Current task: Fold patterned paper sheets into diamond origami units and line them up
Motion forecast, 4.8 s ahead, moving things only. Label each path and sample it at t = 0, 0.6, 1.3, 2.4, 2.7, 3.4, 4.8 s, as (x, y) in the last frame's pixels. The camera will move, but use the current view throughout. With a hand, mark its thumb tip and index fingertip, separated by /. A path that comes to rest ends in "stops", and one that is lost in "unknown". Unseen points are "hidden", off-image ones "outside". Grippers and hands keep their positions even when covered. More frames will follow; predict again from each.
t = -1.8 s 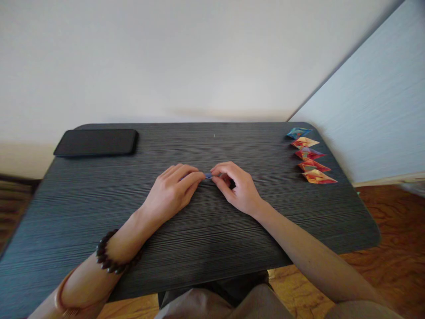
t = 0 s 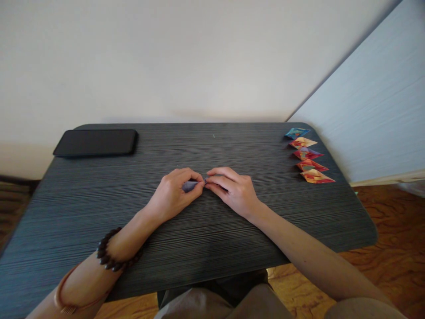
blue-lavender folded origami paper: (198, 184) (200, 185) (201, 184) (196, 183) (192, 183) (187, 200) (190, 187)
left hand: (201, 184)/(202, 184) (201, 186)/(205, 184) (201, 185)/(204, 182) (199, 184)/(203, 175) (203, 185)/(204, 182) (205, 187)/(204, 195) (204, 187)/(206, 187)
right hand: (210, 186)/(206, 182) (211, 185)/(208, 183) (210, 184)/(208, 182) (211, 184)/(209, 182) (211, 186)/(210, 184) (212, 189)/(208, 187) (209, 191)/(211, 191)

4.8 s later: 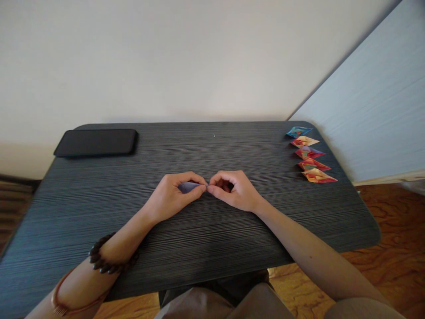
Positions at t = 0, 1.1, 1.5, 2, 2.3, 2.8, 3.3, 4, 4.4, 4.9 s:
blue-lavender folded origami paper: (189, 187) (188, 189) (190, 189) (189, 187) (203, 172) (210, 176) (213, 182) (213, 182) (212, 182) (216, 180)
left hand: (204, 187)/(206, 187) (204, 188)/(203, 191) (202, 189)/(203, 191) (205, 187)/(203, 188) (198, 181)/(195, 175) (201, 182)/(192, 176) (201, 184)/(192, 180) (200, 183)/(198, 177) (198, 183)/(201, 181) (201, 181)/(197, 175)
right hand: (208, 191)/(211, 191) (208, 193)/(208, 193) (210, 192)/(209, 196) (211, 190)/(209, 195) (226, 174)/(223, 179) (216, 183)/(215, 179) (214, 191)/(213, 185) (215, 187)/(209, 185) (216, 188)/(209, 185) (215, 184)/(211, 177)

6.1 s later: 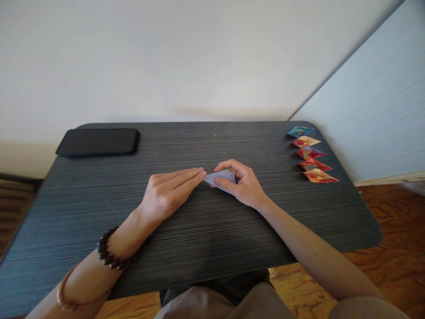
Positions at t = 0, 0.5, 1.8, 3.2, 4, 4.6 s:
blue-lavender folded origami paper: (220, 178) (218, 174) (205, 167) (196, 163) (210, 176) (204, 177)
left hand: (193, 186)/(206, 177) (191, 181)/(201, 174) (184, 175)/(189, 166) (197, 165)/(198, 156) (207, 183)/(211, 163) (200, 177)/(198, 162)
right hand: (215, 181)/(215, 172) (231, 163)/(216, 163) (224, 172)/(225, 171) (215, 183)/(217, 181) (216, 182)/(218, 183) (212, 182)/(215, 187)

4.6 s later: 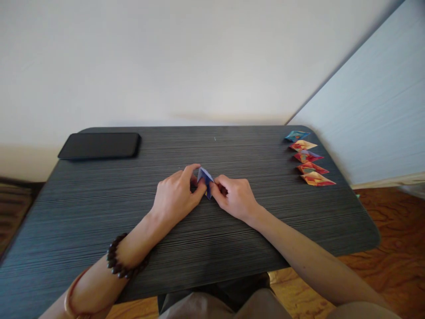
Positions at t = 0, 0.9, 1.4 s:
left hand: (200, 180)/(199, 166) (198, 181)/(203, 170) (200, 175)/(209, 169)
right hand: (212, 185)/(215, 191) (216, 183)/(210, 176) (217, 182)/(213, 176)

